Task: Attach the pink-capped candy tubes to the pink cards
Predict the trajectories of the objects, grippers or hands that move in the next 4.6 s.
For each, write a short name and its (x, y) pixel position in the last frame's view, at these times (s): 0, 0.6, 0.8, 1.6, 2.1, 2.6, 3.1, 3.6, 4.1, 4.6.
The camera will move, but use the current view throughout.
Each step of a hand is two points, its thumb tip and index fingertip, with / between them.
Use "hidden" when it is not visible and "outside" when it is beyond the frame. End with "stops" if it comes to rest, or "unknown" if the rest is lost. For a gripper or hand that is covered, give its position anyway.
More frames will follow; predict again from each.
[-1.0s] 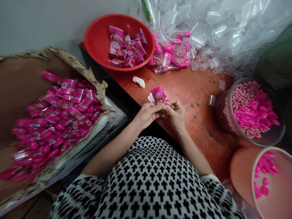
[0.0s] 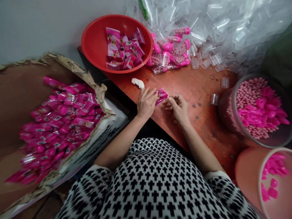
pink printed card: hidden (163, 100) (161, 101) (156, 98) (151, 96) (152, 96) (152, 96) (153, 96) (157, 94) (162, 91)
pink-capped candy tube: hidden hidden hidden hidden (183, 60) (179, 103) (173, 108) (162, 108) (165, 107) (166, 107)
left hand: (159, 98)/(161, 95) (144, 86)/(143, 82) (158, 96)/(155, 89) (160, 96)/(156, 101) (152, 95)/(151, 96) (152, 95)/(151, 96) (152, 95)/(151, 96) (156, 95)/(156, 99) (165, 98)/(163, 102) (167, 100)/(166, 103)
right hand: (168, 97)/(170, 99) (167, 93)/(171, 89) (166, 95)/(170, 89) (183, 41)/(187, 51) (183, 53)/(185, 54) (182, 105)/(185, 97) (172, 111)/(178, 112) (161, 112)/(167, 113) (163, 112)/(169, 112) (163, 112)/(169, 112)

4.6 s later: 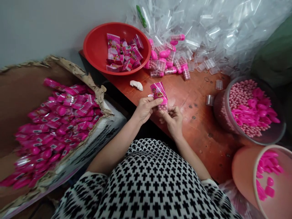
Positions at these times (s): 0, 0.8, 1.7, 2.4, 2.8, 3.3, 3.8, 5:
stack of pink cards: (151, 96) (151, 96) (157, 96) (161, 94) (158, 95) stops
pink printed card: hidden hidden hidden (158, 100) (155, 104) (147, 92) (150, 90) (158, 88)
pink-capped candy tube: (186, 72) (186, 72) (186, 72) (186, 72) (186, 72) (181, 81) (162, 106) (163, 104)
left hand: (164, 99)/(163, 102) (165, 101)/(164, 104) (155, 100)/(155, 95) (157, 97)/(156, 92) (159, 106)/(156, 107) (145, 90)/(147, 93) (152, 89)/(155, 95) (164, 95)/(161, 100)
right hand: (160, 111)/(166, 111) (164, 110)/(167, 106) (167, 103)/(169, 106) (161, 94)/(166, 90) (171, 83)/(173, 83) (180, 80)/(179, 85) (162, 108)/(161, 108) (163, 107)/(162, 106)

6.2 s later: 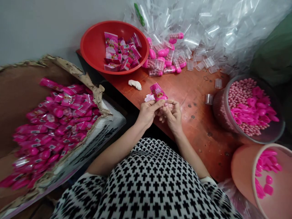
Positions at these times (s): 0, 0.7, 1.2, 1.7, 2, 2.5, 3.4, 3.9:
stack of pink cards: (150, 98) (150, 98) (159, 96) (161, 93) (160, 93) (149, 96) stops
pink printed card: (158, 92) (141, 97) (68, 104) stops
pink-capped candy tube: (164, 105) (152, 108) hidden hidden hidden hidden hidden hidden
pink printed card: hidden hidden hidden hidden (157, 103) (150, 96) (148, 97) (146, 96)
left hand: (166, 100)/(163, 105) (152, 106)/(152, 108) (157, 101)/(157, 95) (158, 98)/(161, 95) (157, 97)/(156, 95) (150, 95)/(149, 99) (148, 98)/(148, 98) (146, 95)/(144, 96)
right hand: (164, 107)/(167, 105) (153, 105)/(157, 101) (167, 99)/(168, 101) (165, 94)/(168, 92) (159, 94)/(164, 88) (158, 92)/(161, 87) (180, 73)/(181, 71) (175, 91)/(177, 89)

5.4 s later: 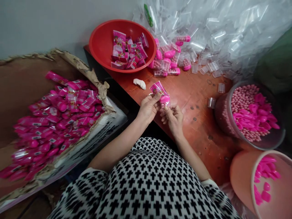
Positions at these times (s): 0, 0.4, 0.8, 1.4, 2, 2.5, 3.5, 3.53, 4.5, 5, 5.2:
pink printed card: (158, 90) (161, 90) (162, 91) (164, 88) (164, 93) (165, 94) (173, 95) stops
pink-capped candy tube: (165, 105) (166, 106) (166, 106) (165, 105) (164, 110) (166, 109) (171, 111) stops
left hand: (163, 92)/(160, 95) (168, 97)/(165, 100) (169, 97)/(165, 101) (171, 96)/(167, 101) (170, 102)/(165, 108) (168, 99)/(170, 105) (168, 102)/(167, 102) (167, 103)/(167, 102) (169, 104)/(167, 106) (166, 104)/(167, 108) (165, 104)/(166, 108)
right hand: (165, 106)/(167, 109) (166, 106)/(167, 110) (165, 107)/(168, 110) (164, 107)/(167, 109) (168, 110)/(166, 113) (170, 109)/(167, 114) (174, 108)/(169, 111) (173, 108)/(169, 111) (171, 110)/(169, 112) stops

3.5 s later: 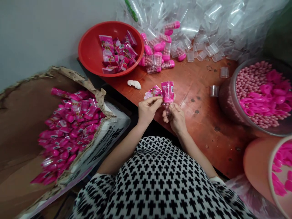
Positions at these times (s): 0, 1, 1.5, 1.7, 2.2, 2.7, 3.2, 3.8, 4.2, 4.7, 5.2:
pink printed card: (167, 91) (167, 92) (168, 92) (168, 92) (165, 94) (166, 93) (166, 93) (158, 93) (159, 96) (162, 97) (163, 97)
left hand: (162, 100)/(163, 98) (164, 101)/(163, 103) (162, 101)/(163, 105) (161, 101)/(162, 105) (161, 102)/(164, 101) (159, 101)/(161, 103) (159, 102)/(161, 104) (159, 100)/(159, 103) (166, 104)/(165, 106) (167, 105)/(165, 110) (167, 101)/(165, 107)
right hand: (169, 104)/(167, 107) (168, 106)/(167, 108) (167, 107)/(166, 109) (168, 106)/(166, 109) (167, 105)/(165, 108) (167, 105)/(165, 107) (166, 106)/(165, 108) (163, 106)/(161, 109) (162, 108)/(162, 113) stops

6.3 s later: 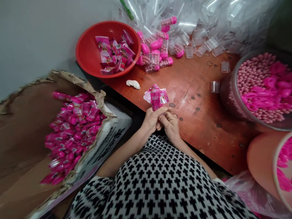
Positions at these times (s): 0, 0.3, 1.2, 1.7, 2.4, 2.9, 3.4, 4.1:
left hand: (169, 107)/(171, 109) (162, 104)/(167, 105) (167, 107)/(168, 110) (166, 104)/(169, 107) (162, 98)/(161, 100) (163, 99)/(162, 107) (162, 99)/(161, 104) (165, 107)/(164, 104)
right hand: (159, 114)/(159, 118) (161, 111)/(160, 115) (160, 113)/(159, 118) (159, 114)/(159, 119) (163, 112)/(160, 111) (162, 110)/(161, 113) (168, 107)/(165, 105) (169, 103)/(167, 105)

